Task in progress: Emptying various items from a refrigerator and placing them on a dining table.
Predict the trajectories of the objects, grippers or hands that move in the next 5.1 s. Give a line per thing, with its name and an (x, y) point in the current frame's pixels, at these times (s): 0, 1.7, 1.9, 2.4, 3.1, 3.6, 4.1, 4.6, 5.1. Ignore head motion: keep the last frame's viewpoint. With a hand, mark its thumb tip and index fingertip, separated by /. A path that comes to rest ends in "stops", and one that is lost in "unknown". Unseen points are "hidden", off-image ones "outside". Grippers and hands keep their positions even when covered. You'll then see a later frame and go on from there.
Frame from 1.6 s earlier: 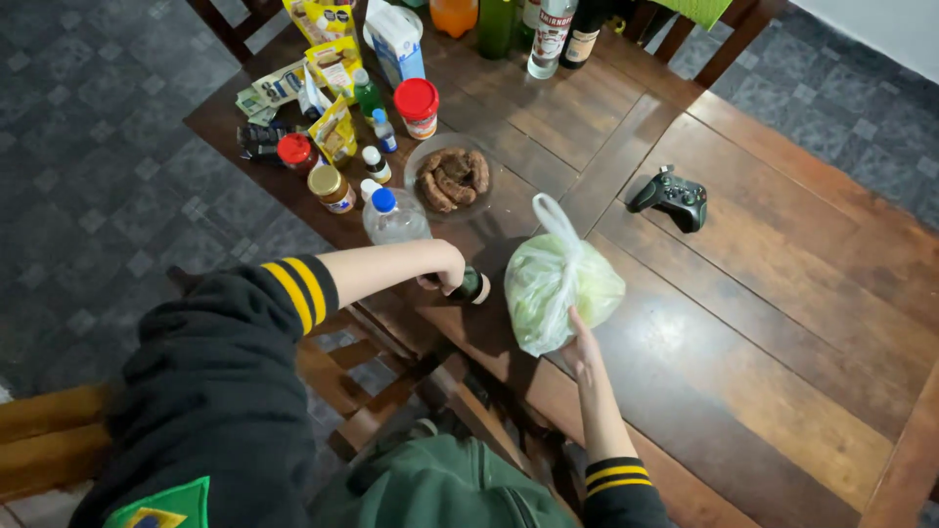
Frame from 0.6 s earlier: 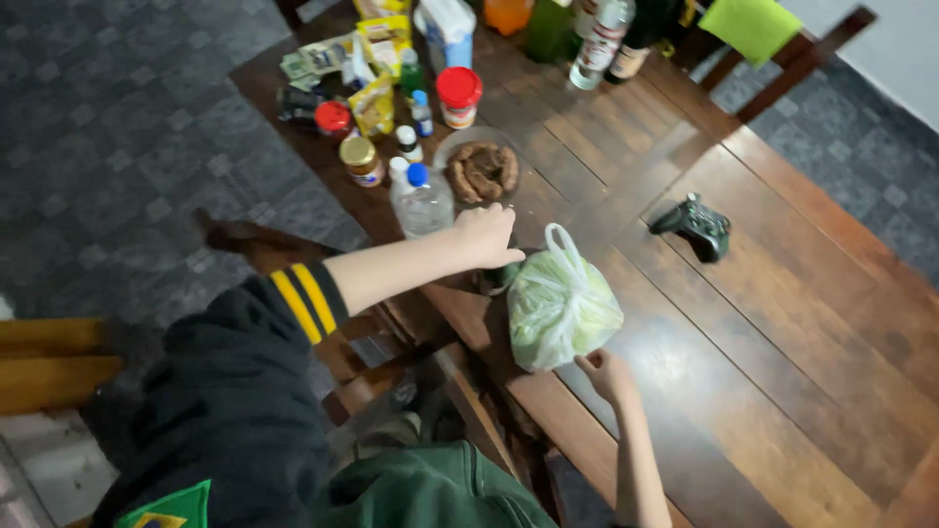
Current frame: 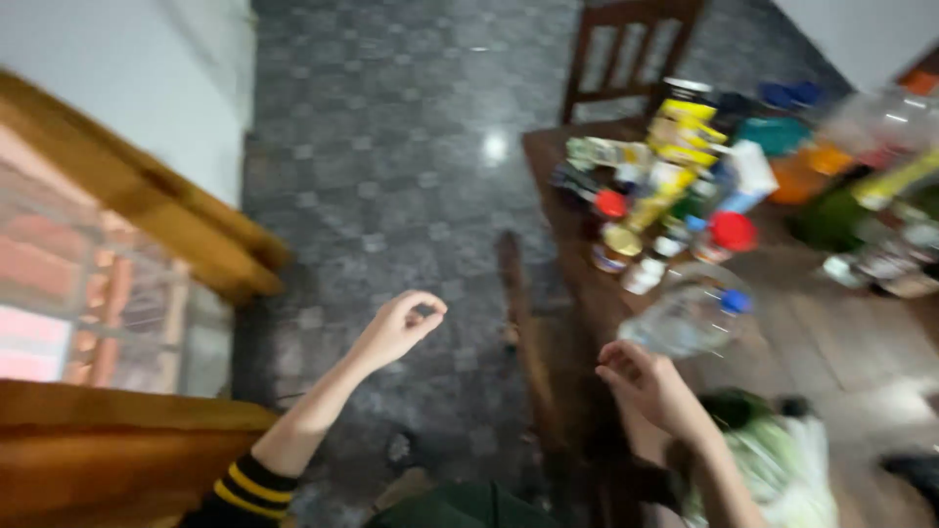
left hand: (440, 316)/(439, 312) (353, 53)/(350, 50) (398, 13)/(402, 14) unknown
right hand: (601, 372)/(604, 361) (480, 171)/(485, 173) (505, 144)/(509, 146) (603, 57)/(605, 59) (688, 110)/(685, 115) (808, 120)/(803, 126) outside outside outside

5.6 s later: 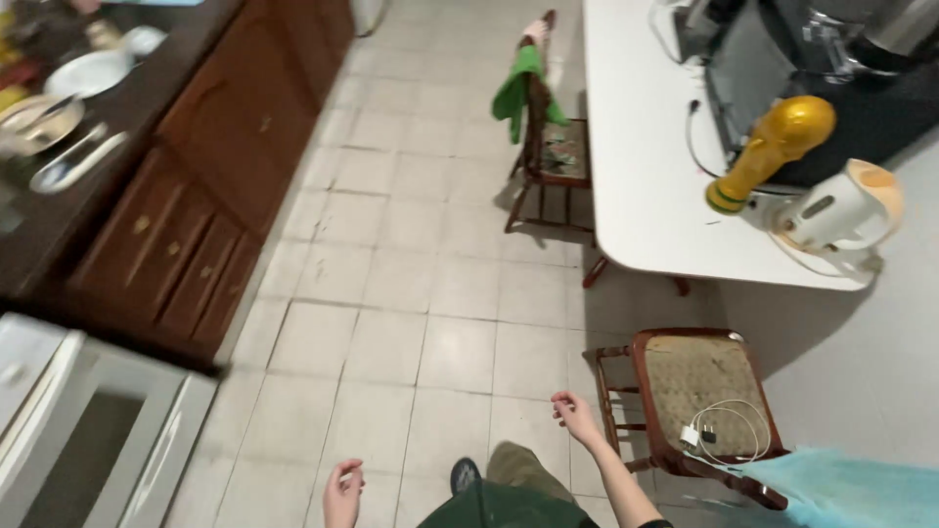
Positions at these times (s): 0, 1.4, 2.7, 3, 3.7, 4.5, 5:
left hand: (362, 461)/(363, 455) (278, 196)/(272, 206) unknown
right hand: (556, 399)/(552, 398) (519, 183)/(516, 203) outside outside outside unknown

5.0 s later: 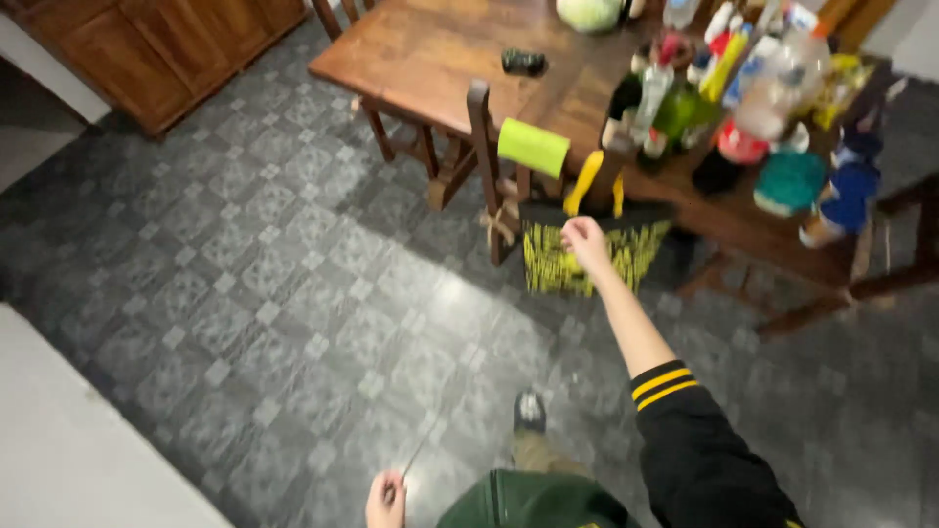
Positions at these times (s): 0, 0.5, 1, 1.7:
lime green cloth: (533, 147) (528, 143) (576, 103) (879, 236)
left hand: (403, 472)/(400, 472) (419, 362)/(415, 362) (510, 182)/(523, 192) (799, 247)/(815, 255)
right hand: (566, 227)/(566, 226) (543, 164)/(548, 172) (597, 123)/(591, 121) (835, 325)/(846, 315)

